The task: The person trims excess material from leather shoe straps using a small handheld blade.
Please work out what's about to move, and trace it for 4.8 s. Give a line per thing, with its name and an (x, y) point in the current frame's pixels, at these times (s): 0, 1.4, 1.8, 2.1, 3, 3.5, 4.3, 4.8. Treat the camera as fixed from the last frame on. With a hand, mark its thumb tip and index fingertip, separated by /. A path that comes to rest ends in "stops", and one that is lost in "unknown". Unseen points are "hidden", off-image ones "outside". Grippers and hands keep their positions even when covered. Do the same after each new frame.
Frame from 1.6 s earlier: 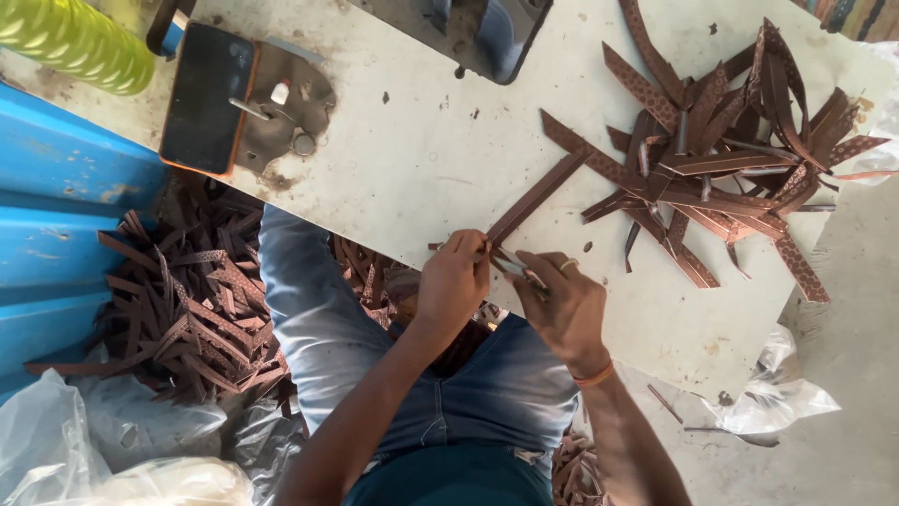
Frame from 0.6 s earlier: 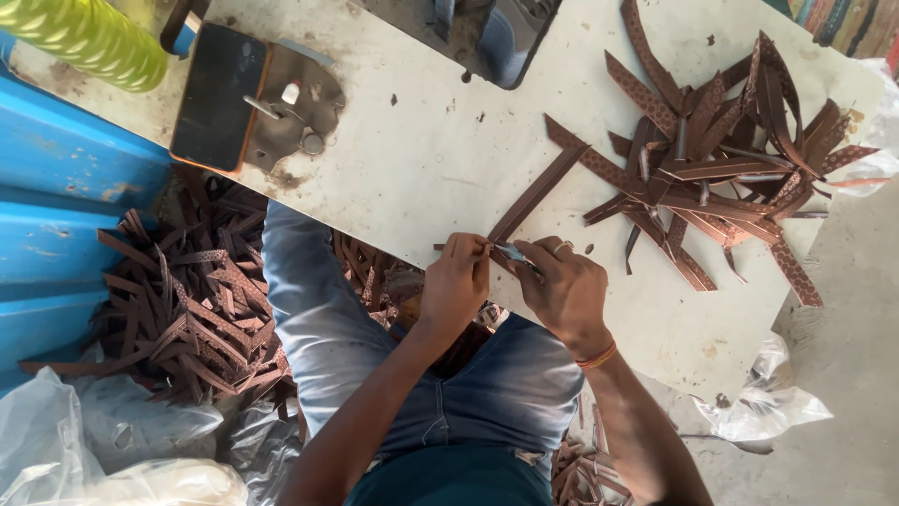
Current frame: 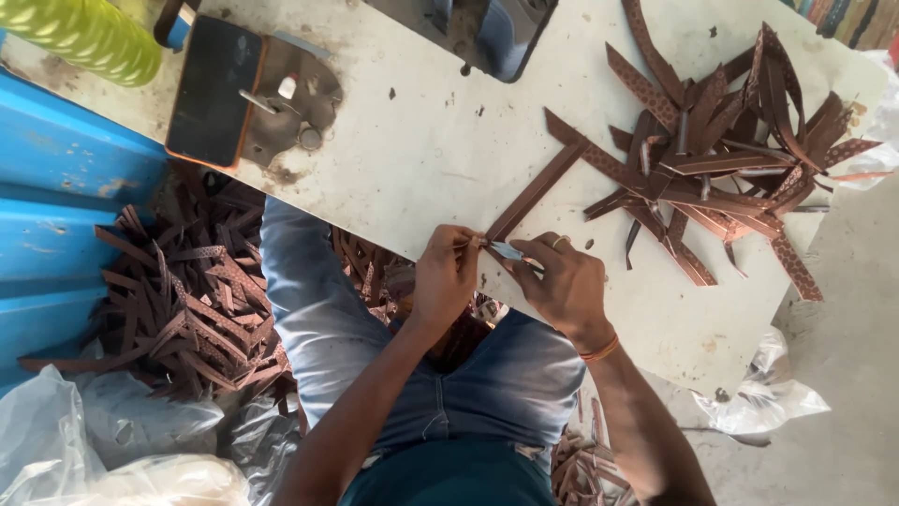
small thread snips: (511, 253) (532, 285) (390, 350) (617, 240) (612, 309) (592, 303) (590, 283) (591, 282)
brown V-shaped leather strap: (527, 202) (508, 220) (330, 338) hidden hidden hidden hidden hidden
brown V-shaped leather strap: (600, 160) (600, 160) (600, 160) (600, 160) (547, 269) (501, 294) (496, 290) (497, 279)
left hand: (477, 239)/(470, 240) (415, 266)/(412, 257) (414, 293)/(410, 292) (426, 290)/(426, 290) (529, 295)/(510, 264) (513, 303)/(518, 288) (514, 306)/(515, 299) (526, 296)/(520, 295)
right hand: (508, 260)/(514, 244) (525, 282)/(536, 256) (405, 344)/(398, 303) (592, 237)/(599, 220) (579, 305)/(576, 291) (561, 303)/(545, 291) (551, 271)/(554, 265) (545, 286)/(548, 278)

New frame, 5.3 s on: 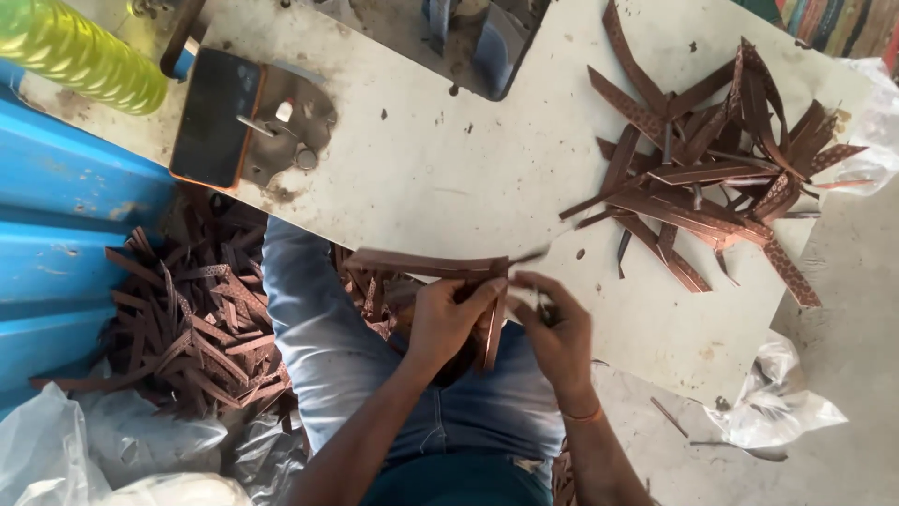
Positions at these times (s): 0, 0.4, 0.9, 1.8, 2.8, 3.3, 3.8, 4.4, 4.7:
small thread snips: (542, 306) (536, 285) (534, 278) (524, 270) (517, 280) (510, 279) (507, 275) (500, 270) (496, 268)
brown V-shaped leather strap: (480, 273) (495, 250) (482, 245) (488, 252) (487, 239) (483, 239) (479, 233) (473, 231) (471, 230)
left hand: (496, 281)/(496, 299) (482, 272)/(474, 280) (520, 245)/(508, 223) (471, 282)/(489, 263) (484, 262)/(481, 258) (479, 263)/(477, 258) (475, 257)/(473, 250) (466, 251)/(468, 249) (459, 247)/(463, 243)
right hand: (513, 303)/(515, 281) (514, 286)/(510, 278) (508, 284)/(501, 266) (521, 279)/(526, 264) (509, 281)/(515, 271) (502, 281)/(511, 272) (501, 276)/(511, 267) (495, 274)/(504, 264) (495, 272)/(499, 264)

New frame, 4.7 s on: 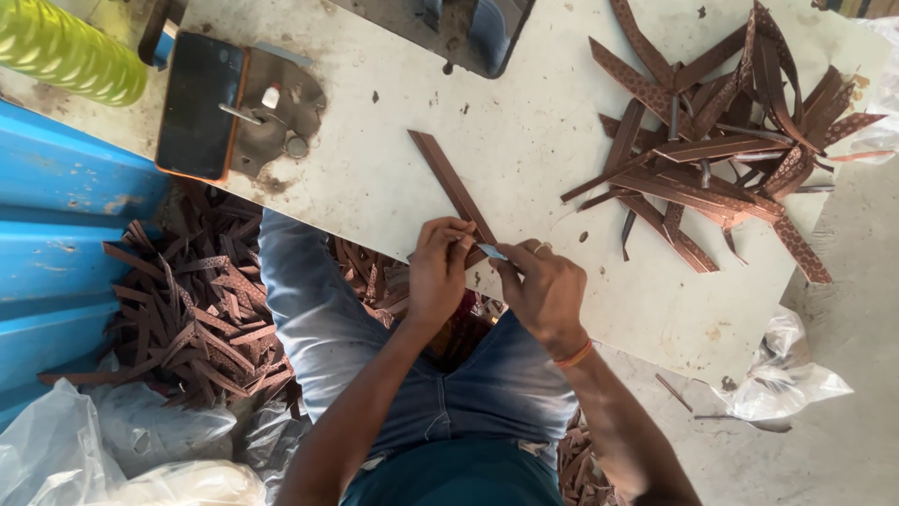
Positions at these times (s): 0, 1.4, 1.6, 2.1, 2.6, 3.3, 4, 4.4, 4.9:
small thread snips: (497, 254) (514, 267) (638, 205) (512, 276) (515, 270) (520, 257) (525, 256) (528, 270) (542, 255)
brown V-shaped leather strap: (471, 216) (240, 376) (240, 376) hidden hidden hidden hidden hidden hidden
brown leather strap with curled end: (617, 159) (617, 159) (617, 159) (473, 251) (472, 250) (480, 251) (496, 236) (514, 220) (511, 222)
left hand: (459, 234)/(463, 230) (433, 297)/(430, 289) (438, 307)/(438, 299) (455, 260)/(452, 247) (446, 265)/(451, 251) (482, 295)/(484, 275) (498, 259)/(482, 236) (506, 242)/(499, 231) (498, 236)/(493, 224)
right hand: (497, 259)/(501, 250) (507, 274)/(498, 245) (641, 198)/(645, 177) (512, 274)/(506, 247) (502, 267)/(503, 240) (516, 256)/(505, 230) (526, 252)/(518, 223) (522, 271)/(526, 253) (527, 249)/(532, 235)

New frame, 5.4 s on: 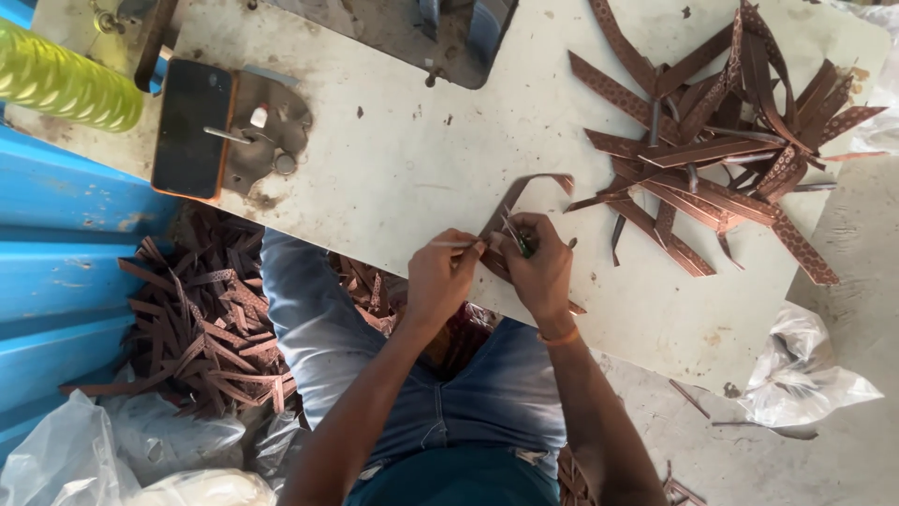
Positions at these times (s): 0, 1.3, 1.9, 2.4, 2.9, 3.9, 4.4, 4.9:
small thread snips: (518, 238) (504, 258) (502, 250) (504, 256) (498, 250) (495, 247) (499, 248) (519, 263)
left hand: (481, 245)/(478, 243) (483, 246)/(481, 245) (494, 267)/(488, 249) (480, 245)/(480, 243) (471, 240)/(476, 240) (475, 246)/(476, 242) (475, 251)/(477, 244) (492, 254)/(487, 238)
right hand: (503, 237)/(518, 221) (508, 258)/(510, 253) (511, 255)/(512, 247) (512, 259)/(512, 247) (502, 254)/(506, 247) (500, 244)/(500, 240) (508, 247)/(507, 242) (502, 262)/(522, 247)

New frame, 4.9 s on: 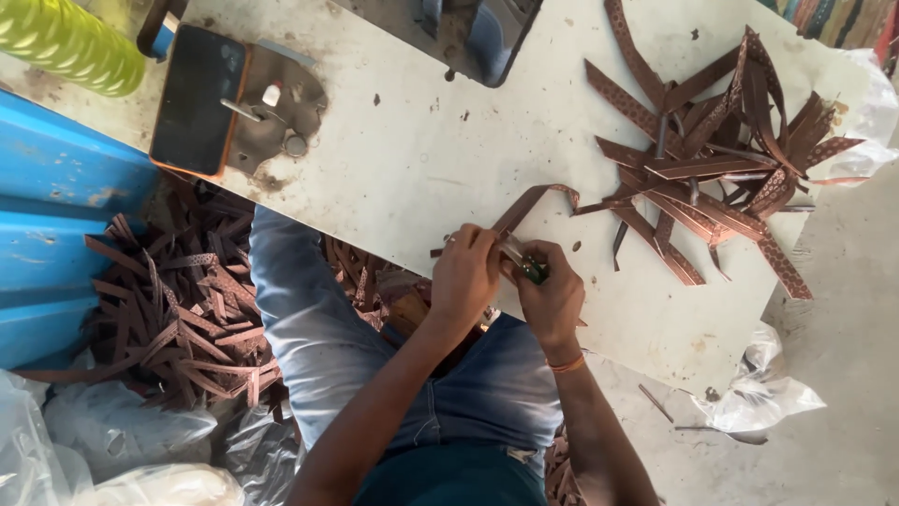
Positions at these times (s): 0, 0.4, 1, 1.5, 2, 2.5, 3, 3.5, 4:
small thread snips: (525, 263) (532, 262) (509, 251) (510, 254) (508, 255) (501, 251) (506, 255) (514, 266) (591, 264)
brown leather strap with curled end: (511, 219) (514, 224) (513, 221) (513, 224) (511, 219) (510, 216) (509, 219) (507, 217) (575, 239)
left hand: (498, 253)/(495, 237) (480, 238)/(476, 240) (484, 246)/(481, 241) (482, 242)/(477, 240) (478, 237)/(476, 238) (477, 237)/(475, 238) (477, 237)/(473, 240) (472, 239)/(473, 244) (390, 248)/(402, 237)
right hand: (508, 261)/(528, 248) (517, 259)/(536, 248) (509, 252)/(509, 243) (509, 255)/(514, 249) (511, 258)/(517, 251) (504, 254)/(510, 251) (509, 261)/(519, 256) (496, 267)/(522, 239) (575, 264)/(570, 253)

